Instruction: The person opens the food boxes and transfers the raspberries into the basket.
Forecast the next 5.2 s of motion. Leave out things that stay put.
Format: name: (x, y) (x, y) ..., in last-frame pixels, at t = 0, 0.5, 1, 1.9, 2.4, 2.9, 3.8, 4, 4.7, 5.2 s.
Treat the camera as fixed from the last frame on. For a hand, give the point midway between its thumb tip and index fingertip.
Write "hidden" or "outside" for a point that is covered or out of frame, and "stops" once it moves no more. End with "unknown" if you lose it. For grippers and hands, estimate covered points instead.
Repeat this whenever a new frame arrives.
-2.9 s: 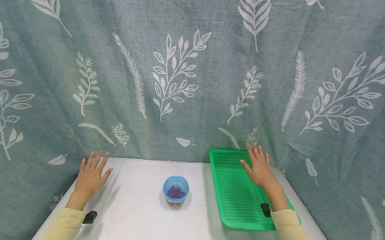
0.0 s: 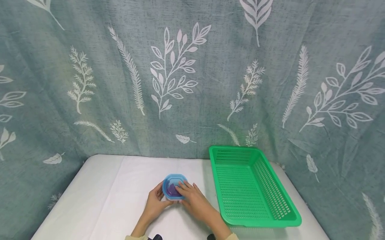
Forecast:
blue plastic lid: (175, 187) (174, 187) (175, 187) (175, 182) (174, 183) (175, 182) (176, 174) (177, 170) (180, 164) (179, 172)
right hand: (183, 192) (184, 192) (184, 193) (184, 187) (183, 188) (183, 188) (185, 172) (185, 167) (191, 159) (189, 165)

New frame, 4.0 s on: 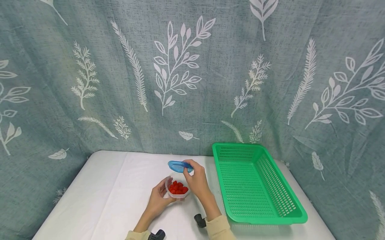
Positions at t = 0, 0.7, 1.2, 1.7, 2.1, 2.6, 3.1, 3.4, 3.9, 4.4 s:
right hand: (188, 164) (194, 156) (192, 162) (192, 164) (191, 165) (189, 159) (184, 163) (185, 171) (182, 183) (178, 187)

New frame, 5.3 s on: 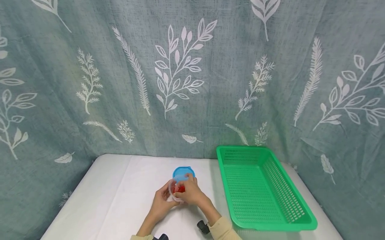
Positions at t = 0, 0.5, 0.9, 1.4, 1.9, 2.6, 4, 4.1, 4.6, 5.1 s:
red raspberry: hidden (176, 192) (176, 189) (178, 184) (179, 180) (178, 182) (229, 164) (233, 158) (238, 151) (235, 156)
right hand: (181, 190) (181, 193) (182, 188) (184, 182) (183, 177) (182, 179) (233, 163) (236, 157) (242, 150) (239, 154)

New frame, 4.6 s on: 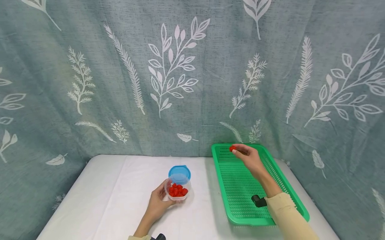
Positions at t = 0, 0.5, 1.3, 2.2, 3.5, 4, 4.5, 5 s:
red raspberry: (232, 149) (230, 154) (228, 165) stops
right hand: (236, 147) (234, 152) (233, 159) (212, 146) (182, 180) (180, 185) stops

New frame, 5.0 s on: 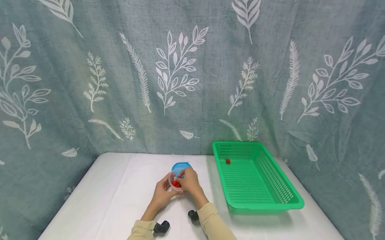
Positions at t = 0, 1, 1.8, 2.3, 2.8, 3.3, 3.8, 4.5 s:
red raspberry: (176, 179) (177, 177) (182, 168) (181, 167) (180, 163) (190, 156) (213, 142) (235, 137)
right hand: (183, 177) (184, 175) (186, 166) (186, 165) (184, 163) (193, 157) (215, 144) (236, 138)

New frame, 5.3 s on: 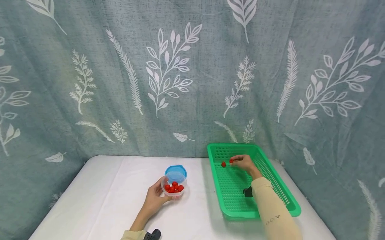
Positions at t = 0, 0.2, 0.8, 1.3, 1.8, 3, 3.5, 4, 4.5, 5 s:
red raspberry: (232, 161) (231, 162) (226, 168) stops
red raspberry: hidden hidden hidden hidden hidden hidden (167, 187) (169, 184) (170, 182) (173, 178)
right hand: (234, 161) (232, 162) (232, 158) (206, 144) (183, 172) (175, 183) (174, 183) (175, 184) (177, 181) (178, 177)

